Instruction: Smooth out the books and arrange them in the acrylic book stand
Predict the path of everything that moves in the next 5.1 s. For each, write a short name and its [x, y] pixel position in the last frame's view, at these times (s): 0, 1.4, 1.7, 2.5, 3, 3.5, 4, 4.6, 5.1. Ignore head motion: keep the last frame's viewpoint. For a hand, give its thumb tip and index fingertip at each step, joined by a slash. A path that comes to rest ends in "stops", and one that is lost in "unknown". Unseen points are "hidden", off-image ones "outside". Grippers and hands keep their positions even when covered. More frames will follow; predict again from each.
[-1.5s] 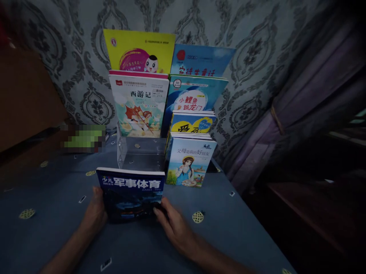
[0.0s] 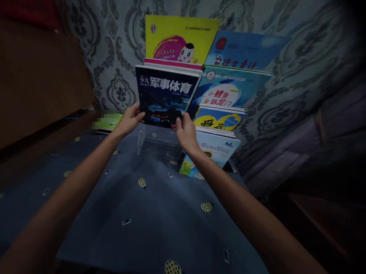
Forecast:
dark blue military sports book: [165, 97] [162, 119] [162, 119] [161, 118] [162, 118] [162, 119] [161, 119] [158, 126] [161, 125]
left hand: [146, 115]/[148, 109] [145, 111]/[145, 112] [144, 112]/[145, 112] [146, 113]/[145, 112] [146, 114]/[144, 111] [147, 114]/[141, 110] [146, 116]/[140, 108] [142, 126]/[138, 116] [114, 133]/[110, 129]
right hand: [176, 116]/[173, 119] [174, 130]/[176, 118] [171, 132]/[176, 118] [169, 133]/[173, 119] [169, 134]/[172, 120] [168, 134]/[171, 121] [166, 138]/[169, 126] [167, 145]/[169, 132] [149, 191]/[141, 189]

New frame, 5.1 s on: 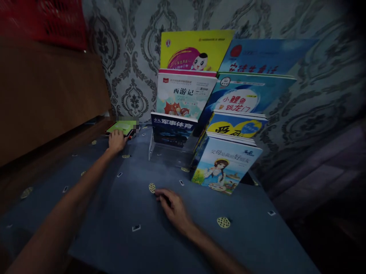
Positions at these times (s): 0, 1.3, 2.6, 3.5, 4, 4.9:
green-backed book with guitar-playing boy on cover: [122, 128] [124, 169] [172, 213] [171, 216] [173, 211] [165, 211]
left hand: [127, 138]/[123, 134] [125, 155]/[126, 155] [155, 192]/[158, 186] [160, 243]/[165, 201] [159, 231]/[164, 227] [139, 218]/[149, 208]
right hand: [160, 198]/[151, 195] [160, 198]/[150, 198] [195, 211]/[191, 195] [193, 205]/[187, 194] [194, 210]/[186, 203] [177, 273]/[164, 268]

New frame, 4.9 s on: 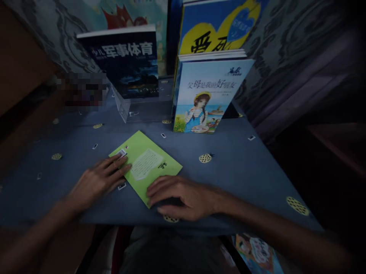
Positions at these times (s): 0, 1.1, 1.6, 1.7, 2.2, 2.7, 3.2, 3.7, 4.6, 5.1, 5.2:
green-backed book with guitar-playing boy on cover: [145, 165] [144, 169] [144, 168] [145, 169] [144, 170] [144, 184] [141, 198] [130, 146] [141, 162] stops
left hand: [122, 178]/[132, 167] [138, 168]/[141, 148] [149, 205]/[172, 200] [149, 205]/[170, 202] [133, 206]/[139, 184] [121, 218]/[141, 209] [119, 231]/[135, 219] [92, 142]/[108, 148] [124, 148]/[126, 142] stops
right hand: [155, 211]/[145, 210] [154, 147]/[150, 137] [153, 148]/[149, 138] [152, 153]/[148, 143] [156, 210]/[146, 165] [168, 239]/[148, 204] [167, 254]/[151, 226] [149, 162]/[146, 163] [146, 156]/[142, 148] [148, 144]/[146, 132] [152, 143]/[148, 132]

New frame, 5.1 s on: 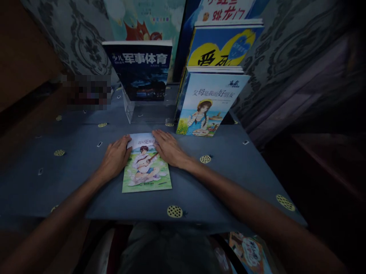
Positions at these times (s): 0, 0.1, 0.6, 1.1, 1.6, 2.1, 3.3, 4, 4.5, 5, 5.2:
green-backed book with guitar-playing boy on cover: [146, 161] [145, 160] [146, 160] [147, 159] [146, 159] [135, 153] [139, 153] [136, 153] [135, 152] [138, 152] [141, 152]
left hand: [130, 147]/[133, 141] [131, 146]/[133, 140] [149, 157]/[153, 148] [157, 191]/[170, 185] [154, 192]/[168, 188] [155, 165]/[149, 156] [163, 151]/[157, 156] [159, 157]/[157, 154] [124, 164]/[125, 152] [140, 184]/[142, 164] [140, 182]/[146, 168]
right hand: [153, 144]/[150, 133] [156, 144]/[153, 133] [160, 142]/[152, 133] [159, 143]/[152, 136] [161, 143]/[154, 136] [168, 140]/[160, 138] [175, 138]/[168, 136] [165, 152]/[160, 149] [165, 146]/[161, 146] [166, 141]/[162, 141] [163, 148]/[158, 148]

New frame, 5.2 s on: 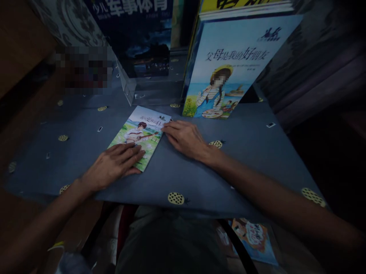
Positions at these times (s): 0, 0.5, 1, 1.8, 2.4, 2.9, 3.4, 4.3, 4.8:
green-backed book with guitar-playing boy on cover: [141, 137] [139, 134] [139, 136] [141, 135] [145, 141] [149, 142] [148, 141] [145, 141] [143, 140]
left hand: [140, 168]/[146, 154] [137, 165]/[142, 162] [136, 166]/[141, 164] [126, 146]/[133, 140] [130, 147]/[132, 147] [131, 126]/[134, 122] [131, 126]/[135, 120] [132, 127]/[137, 120] [133, 124]/[133, 117]
right hand: [166, 133]/[160, 132] [148, 158]/[136, 153] [149, 160]/[136, 155] [142, 178]/[138, 178] [157, 162]/[159, 169] unknown

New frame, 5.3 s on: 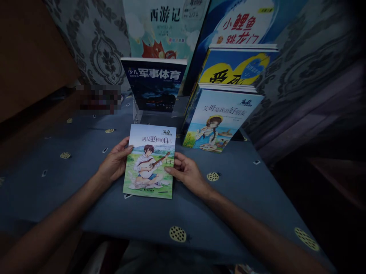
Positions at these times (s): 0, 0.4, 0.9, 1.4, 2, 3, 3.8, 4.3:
green-backed book with guitar-playing boy on cover: [150, 161] [151, 160] [151, 159] [151, 154] [151, 147] [150, 140] [152, 117] [152, 83]
left hand: [136, 147]/[137, 138] [135, 147]/[137, 137] [132, 148]/[136, 136] [127, 140]/[131, 133] [127, 139]/[134, 138] [132, 140]/[133, 140] [137, 111]/[134, 118] [134, 78]/[128, 89]
right hand: [164, 169]/[162, 154] [165, 169]/[163, 158] [165, 169]/[163, 158] [166, 163]/[163, 155] [169, 160]/[164, 156] [170, 153]/[170, 159] [170, 125]/[166, 126] [170, 94]/[168, 95]

